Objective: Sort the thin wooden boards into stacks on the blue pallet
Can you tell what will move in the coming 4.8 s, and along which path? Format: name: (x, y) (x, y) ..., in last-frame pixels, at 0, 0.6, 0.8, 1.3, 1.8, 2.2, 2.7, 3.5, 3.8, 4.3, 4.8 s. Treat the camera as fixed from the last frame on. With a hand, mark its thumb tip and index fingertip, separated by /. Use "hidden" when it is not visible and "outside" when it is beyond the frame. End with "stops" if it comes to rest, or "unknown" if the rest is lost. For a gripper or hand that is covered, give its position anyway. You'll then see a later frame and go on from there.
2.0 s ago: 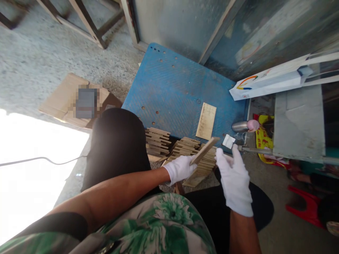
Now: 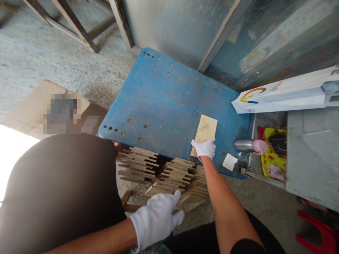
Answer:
thin wooden board: hidden hidden hidden hidden (191, 197) (192, 195) (198, 203) (215, 213) (190, 184) (187, 176) (198, 159)
left hand: (181, 213)/(179, 195) (183, 215)/(179, 200) (182, 213)/(179, 198) (180, 215)/(176, 202) (178, 213)/(175, 202) (179, 215)/(176, 204) (182, 212)/(181, 204) (188, 210)/(198, 191) (190, 196)/(192, 190) (191, 194)/(190, 185) (185, 182)/(182, 174)
right hand: (192, 141)/(215, 140) (207, 177)/(224, 174) (195, 194)/(219, 186) (190, 194)/(219, 192) (189, 193)/(218, 195) (191, 192)/(218, 193) (205, 188)/(236, 190) (201, 220)/(259, 207) (193, 202)/(231, 189) (168, 201)/(202, 178) (186, 164)/(210, 154)

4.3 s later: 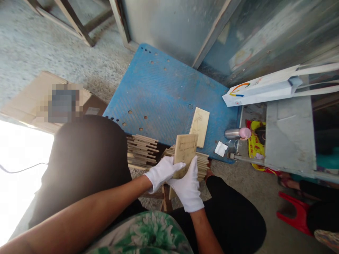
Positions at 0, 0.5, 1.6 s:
thin wooden board: (184, 155) (193, 143) (199, 125)
left hand: (188, 165)/(187, 163) (183, 158)/(180, 155) (182, 172)/(183, 169)
right hand: (169, 176)/(197, 157) (183, 147)/(204, 140) (189, 127)/(209, 126)

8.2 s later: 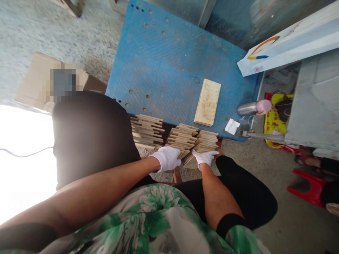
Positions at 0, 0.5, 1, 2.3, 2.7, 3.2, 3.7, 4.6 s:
thin wooden board: (193, 157) (193, 156) (197, 165) (186, 129) (196, 120) (207, 98) (205, 99) (205, 104)
left hand: (179, 162)/(176, 157) (181, 162)/(178, 158) (187, 159)/(186, 154) (189, 145)/(190, 144) (187, 139)/(187, 139) (186, 157)/(184, 156) (186, 158)/(183, 157) (185, 163)/(181, 161)
right hand: (193, 150)/(218, 152) (197, 147)/(220, 149) (215, 149)/(251, 152) (176, 153)/(200, 133) (186, 128)/(209, 119) (196, 106)/(220, 104) (194, 106)/(218, 104) (197, 148)/(222, 147)

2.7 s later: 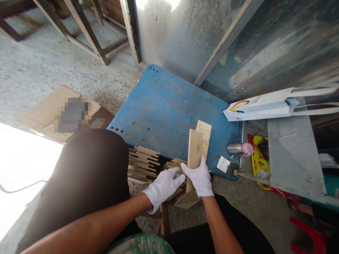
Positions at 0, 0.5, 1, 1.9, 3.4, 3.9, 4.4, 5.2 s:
thin wooden board: (194, 158) (203, 137) (201, 137) (201, 142) stops
left hand: (185, 177)/(184, 177) (183, 199)/(180, 197) (183, 201)/(179, 198) (180, 207)/(176, 203) (185, 202)/(187, 195) (191, 206)/(193, 200) (188, 193)/(189, 192) (187, 174)/(185, 174)
right hand: (183, 165)/(204, 156) (193, 142)/(213, 142) (191, 142)/(212, 141) (192, 186)/(217, 187) unknown

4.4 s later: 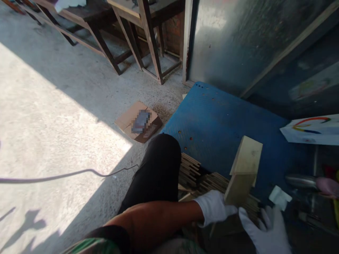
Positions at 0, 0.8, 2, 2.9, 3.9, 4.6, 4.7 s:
thin wooden board: (236, 198) hidden (252, 156) stops
thin wooden board: hidden hidden hidden (235, 216) (277, 235) (237, 189) (236, 187)
left hand: (236, 214)/(235, 212) (238, 191)/(231, 191) (233, 217)/(227, 208) (225, 220)/(219, 213) (242, 229)/(241, 206) (244, 200)/(241, 198) (244, 198)/(241, 196)

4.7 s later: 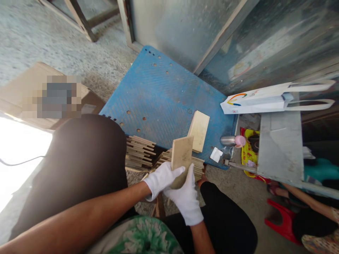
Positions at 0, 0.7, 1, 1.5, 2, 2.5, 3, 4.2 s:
thin wooden board: (181, 161) (198, 141) (202, 131) (199, 128) (200, 131) stops
thin wooden board: hidden hidden hidden hidden hidden hidden (187, 176) (182, 165)
left hand: (187, 168)/(187, 166) (183, 170)/(179, 166) (181, 176)/(178, 168) (180, 177)/(176, 169) (181, 178)/(177, 171) (178, 181)/(173, 171) (178, 180)/(174, 173) (183, 173)/(183, 174)
right hand: (167, 186)/(195, 166) (187, 145)/(206, 140) (191, 135)/(210, 134) (188, 133)/(209, 133) (201, 158)/(213, 159) (183, 171)/(207, 173) (187, 170)/(208, 171) (176, 182)/(200, 169)

